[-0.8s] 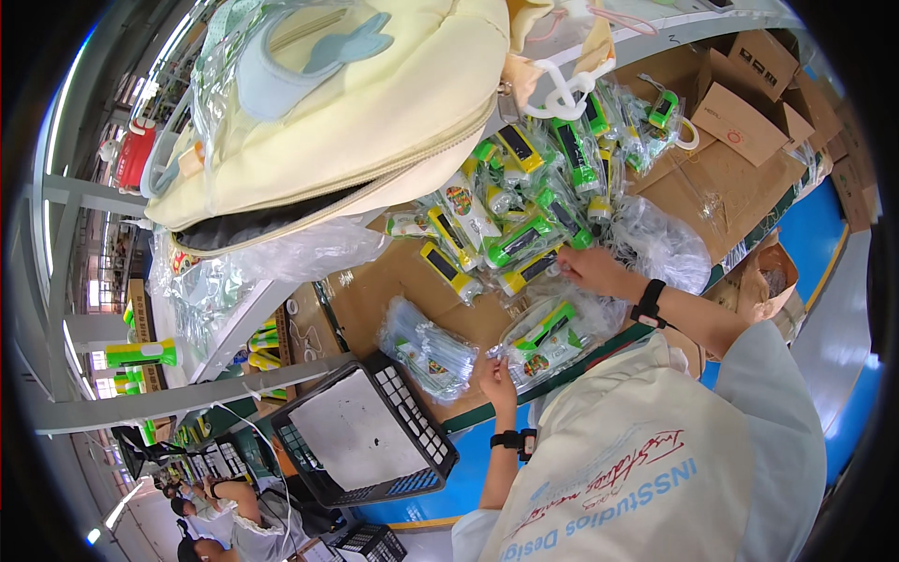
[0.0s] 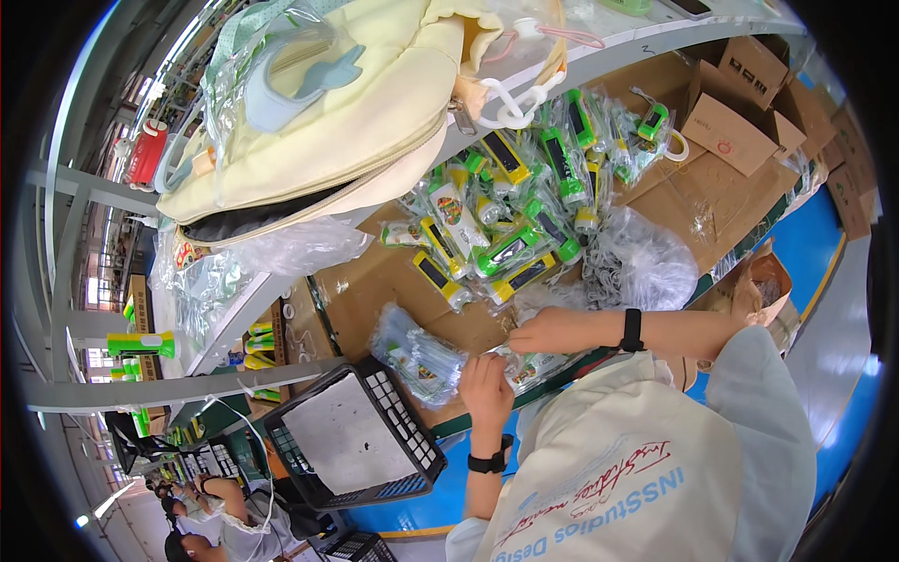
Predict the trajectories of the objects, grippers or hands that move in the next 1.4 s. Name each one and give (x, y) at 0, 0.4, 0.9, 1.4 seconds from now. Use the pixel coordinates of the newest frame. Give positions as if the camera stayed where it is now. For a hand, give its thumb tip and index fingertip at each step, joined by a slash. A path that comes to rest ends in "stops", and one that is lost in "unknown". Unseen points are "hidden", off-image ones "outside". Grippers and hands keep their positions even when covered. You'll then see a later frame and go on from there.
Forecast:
green flashlight in clear plastic bag: (481, 366) (438, 386) (513, 354) hidden
left hand: (498, 369)/(500, 362) (397, 413)/(394, 410) (461, 383)/(458, 373) (490, 441)/(476, 429)
right hand: (530, 352)/(526, 345) (551, 326)/(538, 306) (545, 355)/(528, 328) (526, 129)/(536, 111)

